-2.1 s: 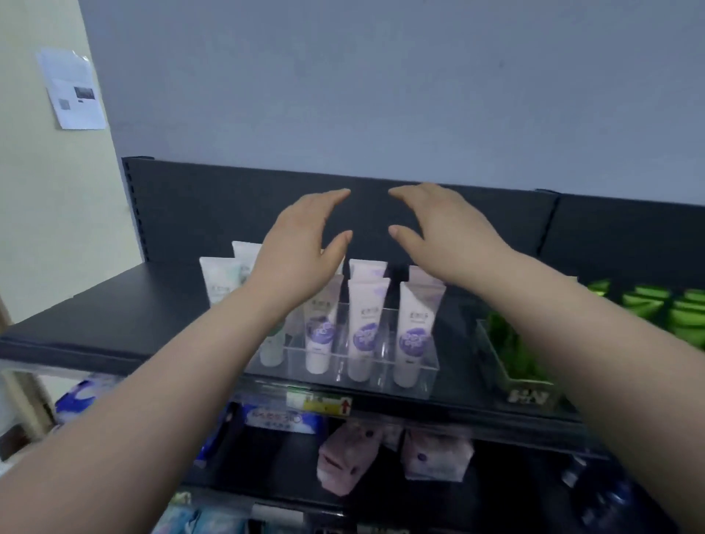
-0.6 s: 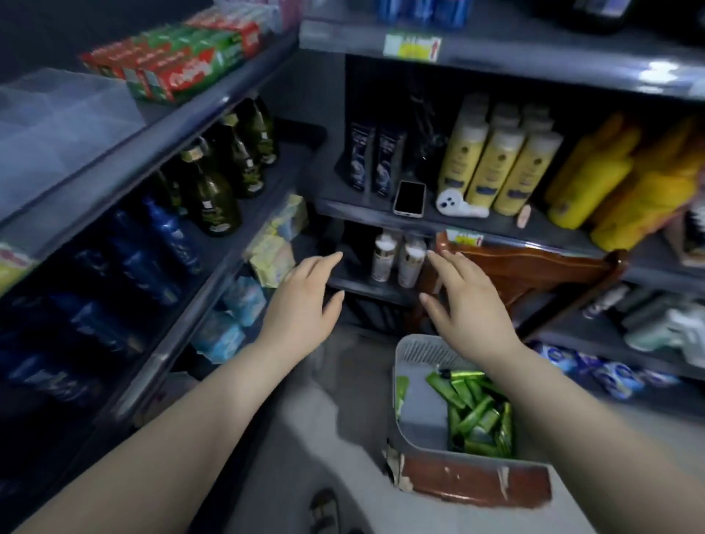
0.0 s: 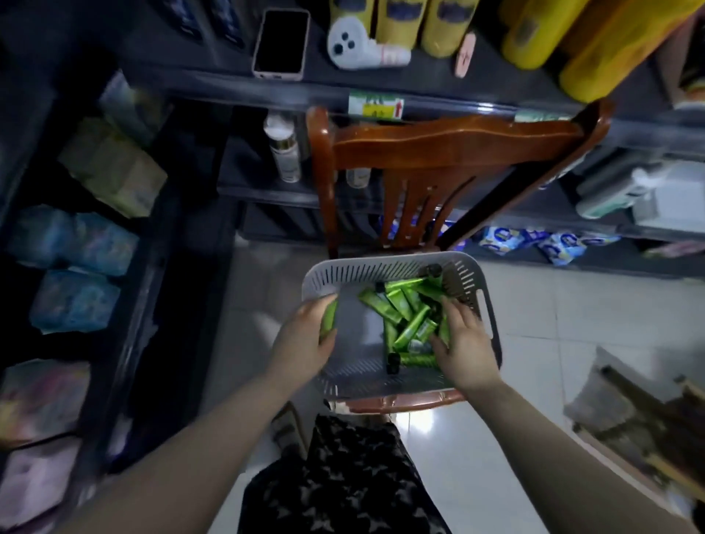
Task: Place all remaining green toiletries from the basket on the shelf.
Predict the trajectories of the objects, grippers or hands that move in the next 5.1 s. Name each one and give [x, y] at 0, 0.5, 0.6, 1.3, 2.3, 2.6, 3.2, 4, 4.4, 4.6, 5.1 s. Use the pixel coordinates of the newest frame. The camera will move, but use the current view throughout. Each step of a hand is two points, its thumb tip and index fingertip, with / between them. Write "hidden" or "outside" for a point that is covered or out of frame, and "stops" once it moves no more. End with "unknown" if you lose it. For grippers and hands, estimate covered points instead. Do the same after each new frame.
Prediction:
green tube with black cap: [380, 306] [380, 306] [380, 306] [367, 309] outside hidden hidden hidden hidden hidden hidden
green tube with black cap: [411, 328] [411, 328] [411, 328] [409, 309] outside hidden hidden hidden hidden hidden hidden
left hand: [334, 329]/[335, 294] [374, 332]/[364, 308] [378, 328]/[365, 306] [374, 314]/[365, 307] outside unknown
right hand: [433, 337]/[443, 297] [422, 338]/[413, 308] [420, 336]/[412, 310] [411, 310]/[411, 302] [14, 254]/outside unknown

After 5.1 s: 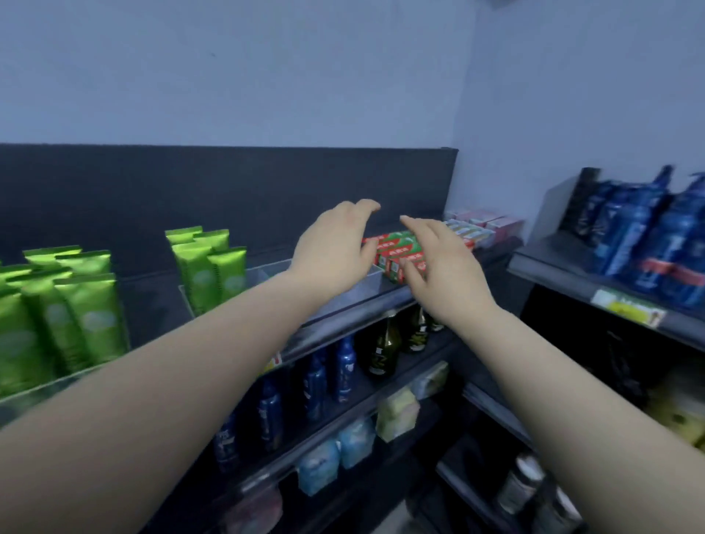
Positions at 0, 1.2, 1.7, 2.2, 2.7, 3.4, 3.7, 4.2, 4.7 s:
green tube with black cap: outside outside outside outside outside outside outside outside [491, 399]
green tube with black cap: hidden outside outside outside outside outside outside outside [550, 398]
left hand: [374, 236]/[376, 199] outside outside outside outside outside outside outside [459, 364]/[450, 362]
right hand: [404, 261]/[405, 219] outside outside outside outside outside outside outside [537, 400]/[538, 377]

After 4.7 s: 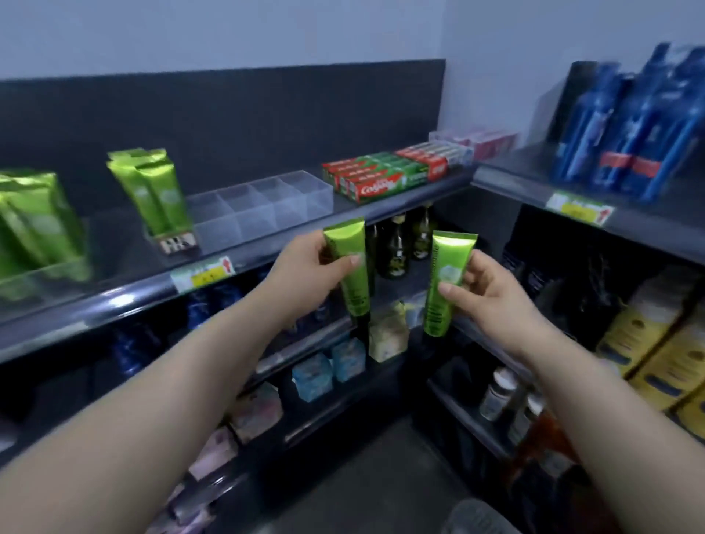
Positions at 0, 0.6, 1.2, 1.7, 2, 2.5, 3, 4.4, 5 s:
green tube with black cap: [351, 268] [193, 127] [186, 176] stops
green tube with black cap: [446, 283] [260, 145] [206, 165] [213, 192] stops
left hand: [361, 254]/[354, 253] [201, 106]/[191, 91] [189, 151]/[175, 146] [191, 126]/[193, 125] [268, 136]/[270, 111] [417, 287]/[422, 259] [477, 449]/[485, 423] outside outside
right hand: [439, 287]/[436, 265] [271, 143]/[257, 117] [216, 156]/[202, 141] [225, 162]/[216, 145] [289, 166]/[291, 131] [456, 306]/[468, 271] [547, 512]/[554, 479] outside outside

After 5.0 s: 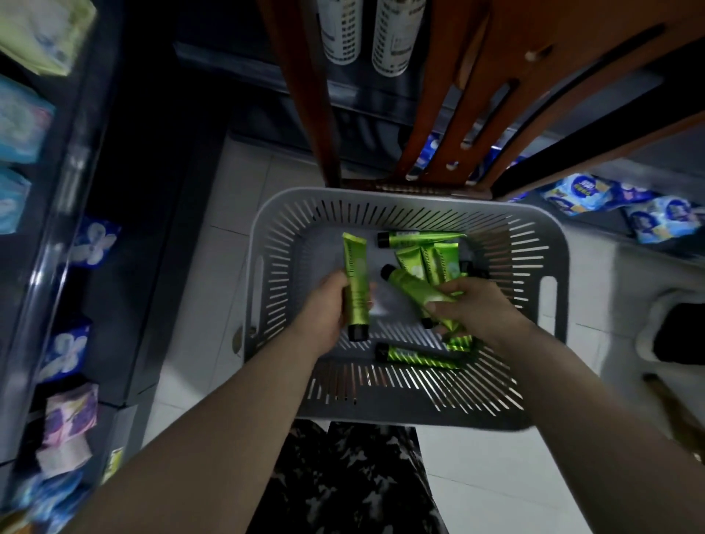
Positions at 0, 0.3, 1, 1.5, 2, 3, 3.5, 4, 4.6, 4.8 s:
green tube with black cap: [356, 284] [330, 263] hidden hidden hidden hidden hidden hidden hidden hidden
left hand: [350, 278]/[368, 279] [334, 259]/[344, 252] unknown
right hand: [425, 311]/[434, 292] [433, 290]/[441, 285] unknown

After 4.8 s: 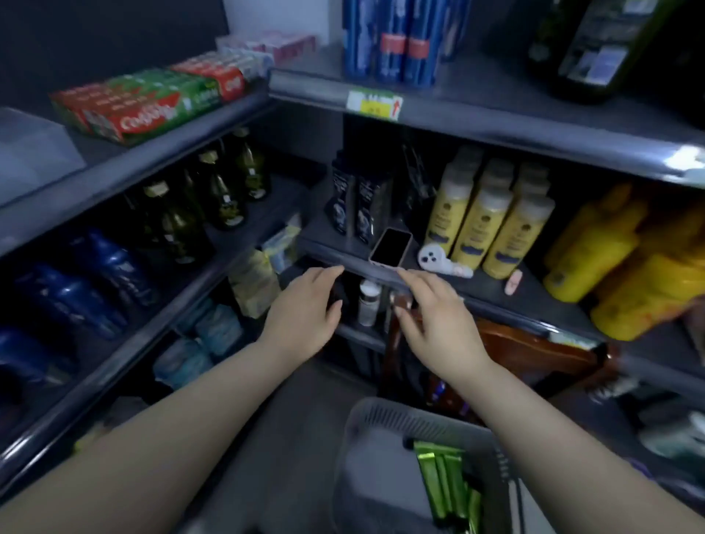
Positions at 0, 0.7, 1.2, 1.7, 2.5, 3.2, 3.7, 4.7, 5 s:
green tube with black cap: [431, 482] [431, 482] [431, 482] [425, 470] [371, 413] [177, 252] outside outside outside
green tube with black cap: [456, 482] [456, 482] [456, 482] [452, 483] [413, 417] [257, 239] outside outside outside
left hand: [342, 295]/[340, 259] [391, 459]/[393, 431] [406, 482]/[405, 457] [429, 491]/[415, 469] [382, 413]/[377, 408] [189, 241]/[190, 239] outside outside outside
right hand: [397, 307]/[397, 265] [457, 490]/[462, 461] [453, 504]/[458, 467] [439, 493]/[455, 486] [400, 408]/[404, 405] [245, 233]/[235, 223] outside outside outside

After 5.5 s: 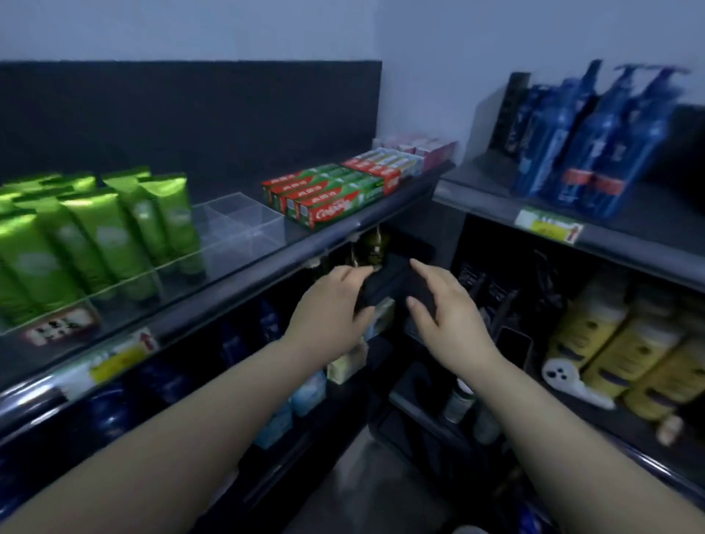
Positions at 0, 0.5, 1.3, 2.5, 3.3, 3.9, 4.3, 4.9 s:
green tube with black cap: outside outside outside outside [407, 407] [247, 169] [51, 37] [86, 144]
green tube with black cap: outside outside outside outside [437, 414] [337, 209] [233, 116] [175, 147]
left hand: [375, 304]/[372, 262] [470, 476]/[468, 437] outside outside [407, 421]/[414, 404] [257, 181]/[266, 157] [72, 46]/[73, 24] [107, 149]/[93, 151]
right hand: [409, 297]/[411, 259] [517, 507]/[519, 464] outside outside [443, 435]/[447, 417] [319, 224]/[308, 193] [200, 113]/[179, 80] [142, 144]/[125, 128]

